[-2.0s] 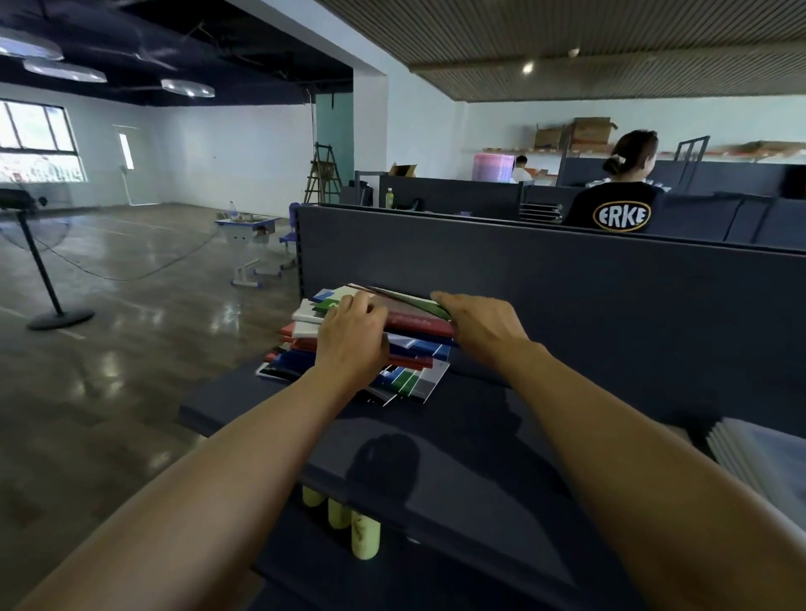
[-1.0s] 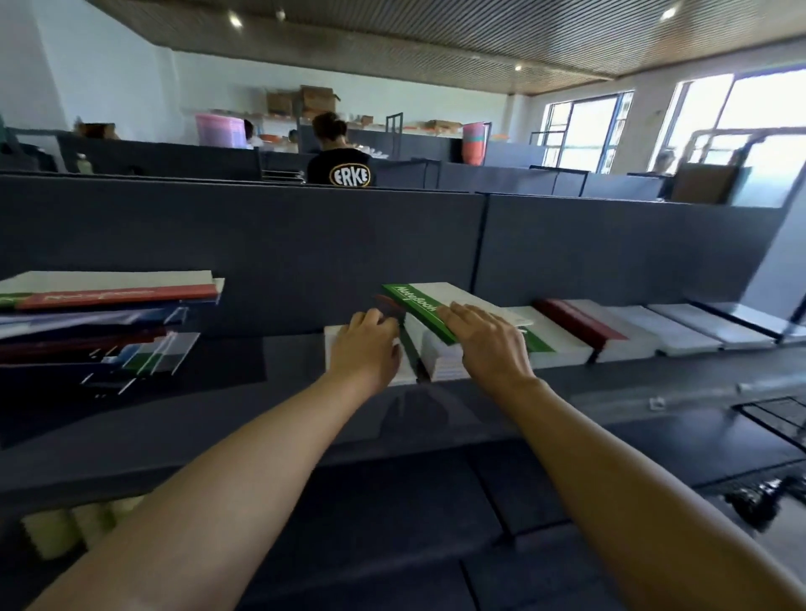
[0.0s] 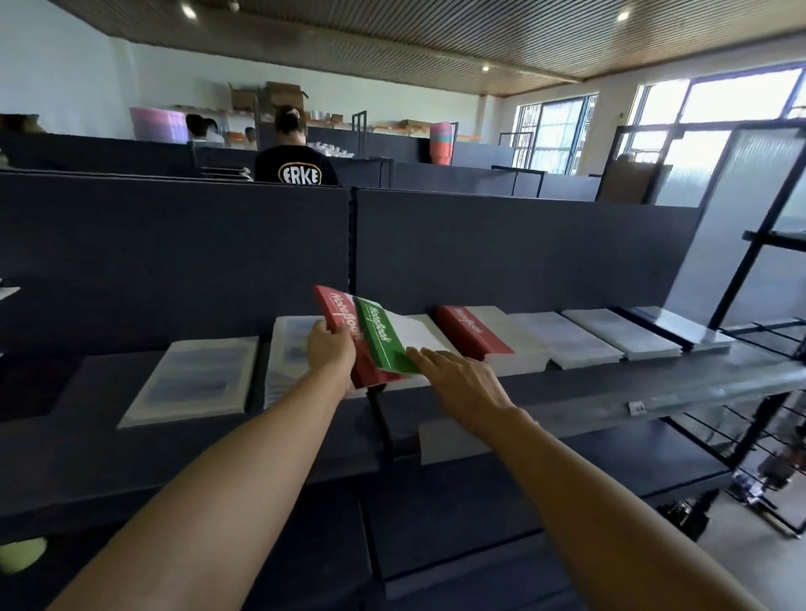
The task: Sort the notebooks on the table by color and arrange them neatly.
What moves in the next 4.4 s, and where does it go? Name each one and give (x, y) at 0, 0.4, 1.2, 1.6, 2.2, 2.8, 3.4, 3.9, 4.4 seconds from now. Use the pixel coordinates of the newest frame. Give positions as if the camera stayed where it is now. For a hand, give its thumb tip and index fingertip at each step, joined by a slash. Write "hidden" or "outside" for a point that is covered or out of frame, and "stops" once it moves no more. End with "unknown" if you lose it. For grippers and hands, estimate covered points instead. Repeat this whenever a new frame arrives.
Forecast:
green and cream notebook: (401, 338) (407, 344) (418, 336) (416, 336) (412, 343) stops
red and cream notebook: (345, 328) (341, 313) (449, 326) (493, 331) (494, 327) stops
left hand: (342, 323)/(342, 325) (303, 310)/(307, 310) (464, 382)/(451, 359) (453, 366)/(444, 348) (480, 358)/(481, 340) (411, 342)/(393, 331) (12, 413)/outside outside outside
right hand: (437, 376)/(409, 331) (434, 369)/(420, 355) unknown

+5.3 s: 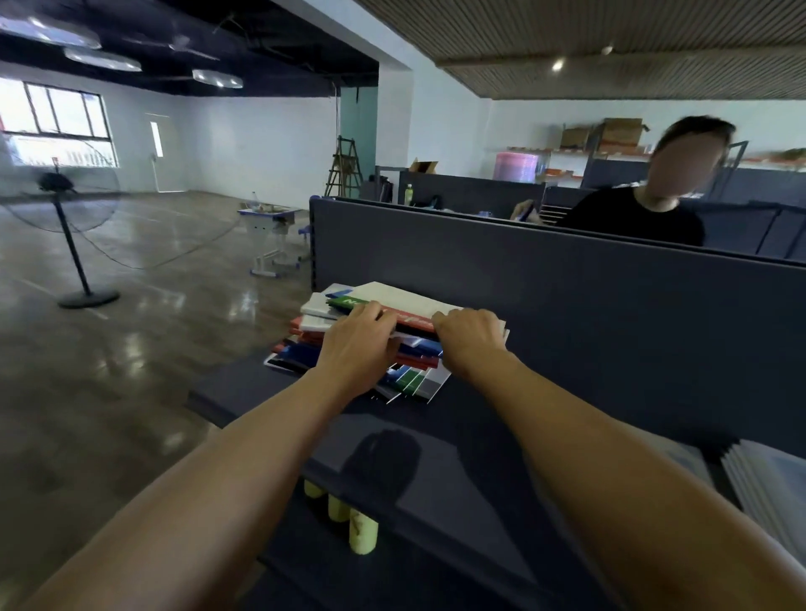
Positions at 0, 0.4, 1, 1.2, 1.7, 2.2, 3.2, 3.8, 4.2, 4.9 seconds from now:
red and cream notebook: (409, 309) (421, 308) (606, 358) (741, 405) outside outside outside outside outside outside
green and cream notebook: (353, 300) (360, 297) hidden hidden hidden outside outside outside outside outside
bunch of blue and cream notebooks: (418, 341) (418, 341) (601, 391) (791, 469) hidden hidden outside outside outside outside
left hand: (399, 328)/(390, 324) (399, 340)/(390, 334) (587, 419)/(585, 383) (735, 492)/(745, 416) unknown
right hand: (454, 336)/(443, 318) (458, 332)/(443, 292) (672, 409)/(660, 341) outside outside outside outside outside outside outside

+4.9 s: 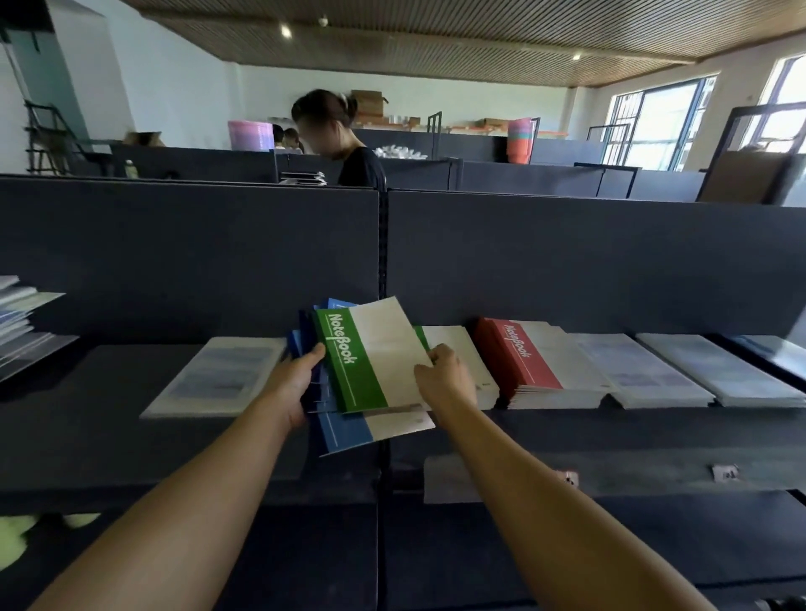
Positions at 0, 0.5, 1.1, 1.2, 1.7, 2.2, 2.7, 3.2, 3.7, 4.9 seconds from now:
green and cream notebook: (374, 355) (462, 346) (455, 351) (454, 352) (447, 357) stops
bunch of blue and cream notebooks: (365, 422) (360, 368) (446, 355) (483, 354) (742, 399) outside outside outside (790, 362) (771, 358)
left hand: (327, 342)/(323, 362) (324, 348)/(334, 366) (416, 330)/(421, 343) (462, 348)/(464, 356) (765, 386)/(728, 382) outside outside outside outside/(782, 353) (787, 367)/(760, 350)
right hand: (427, 369)/(426, 356) (504, 348)/(508, 335) (466, 336)/(471, 336) (508, 345)/(512, 337) (803, 406)/(800, 387) outside outside outside outside outside

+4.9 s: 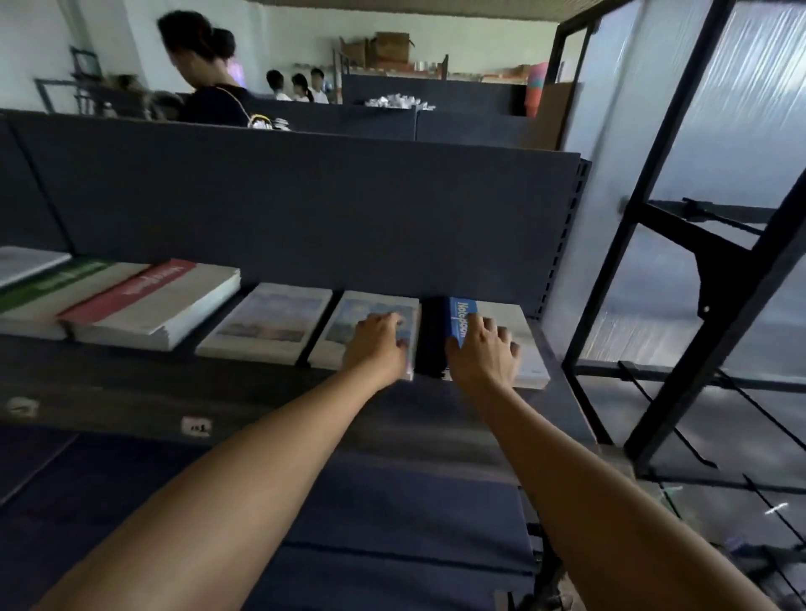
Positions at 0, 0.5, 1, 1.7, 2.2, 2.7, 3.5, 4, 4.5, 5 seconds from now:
left hand: (403, 333)/(399, 313) (147, 359)/(148, 343) (59, 337)/(66, 298) (110, 318)/(125, 294) (40, 305)/(49, 283) (26, 317)/(47, 305) outside outside outside outside
right hand: (454, 333)/(470, 317) (223, 343)/(244, 322) (129, 329)/(173, 316) (157, 317)/(194, 299) (62, 270)/(90, 258) (22, 273)/(53, 271) outside/(35, 286) outside outside outside

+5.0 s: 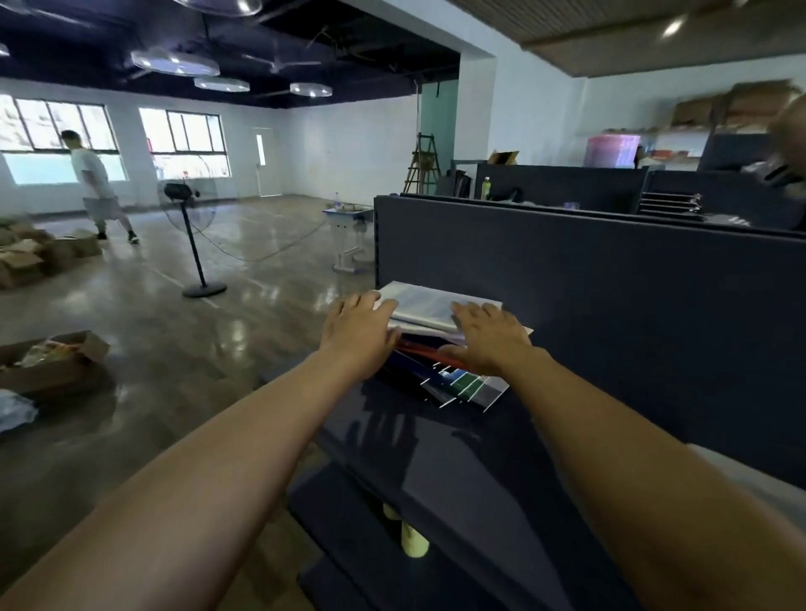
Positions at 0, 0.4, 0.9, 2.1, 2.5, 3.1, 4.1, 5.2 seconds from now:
white notebook with pale blue landscape cover: (431, 306) (434, 308) (457, 312) (613, 475) (628, 469) (615, 465) (775, 542) (797, 555)
left hand: (399, 324)/(395, 295) (404, 318)/(403, 294) (446, 321)/(433, 288) (572, 481)/(579, 463) (578, 475)/(579, 437) (556, 464)/(545, 422) outside/(758, 544) (483, 363)/(485, 333)
right hand: (439, 346)/(453, 299) (454, 337)/(464, 300) (521, 361)/(508, 348) (658, 531)/(676, 536) (678, 532)/(716, 511) (642, 542)/(672, 519) outside/(803, 570) (535, 393)/(549, 378)

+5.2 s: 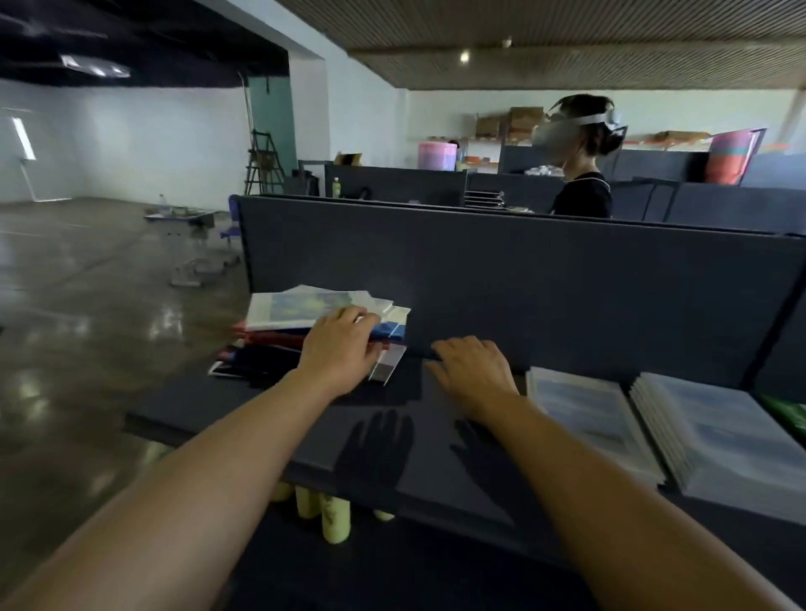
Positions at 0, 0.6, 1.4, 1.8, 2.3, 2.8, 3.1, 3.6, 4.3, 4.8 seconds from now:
white notebook with blue and yellow painted cover: (309, 309) (321, 309) (393, 325) (545, 385) outside hidden hidden outside outside outside
left hand: (384, 340)/(380, 315) (328, 332)/(337, 305) (331, 344)/(364, 308) (448, 387)/(459, 335) (748, 490)/(731, 458) outside outside outside outside outside
right hand: (428, 355)/(435, 343) (379, 331)/(379, 307) (429, 383)/(407, 335) (596, 441)/(575, 392) outside unknown

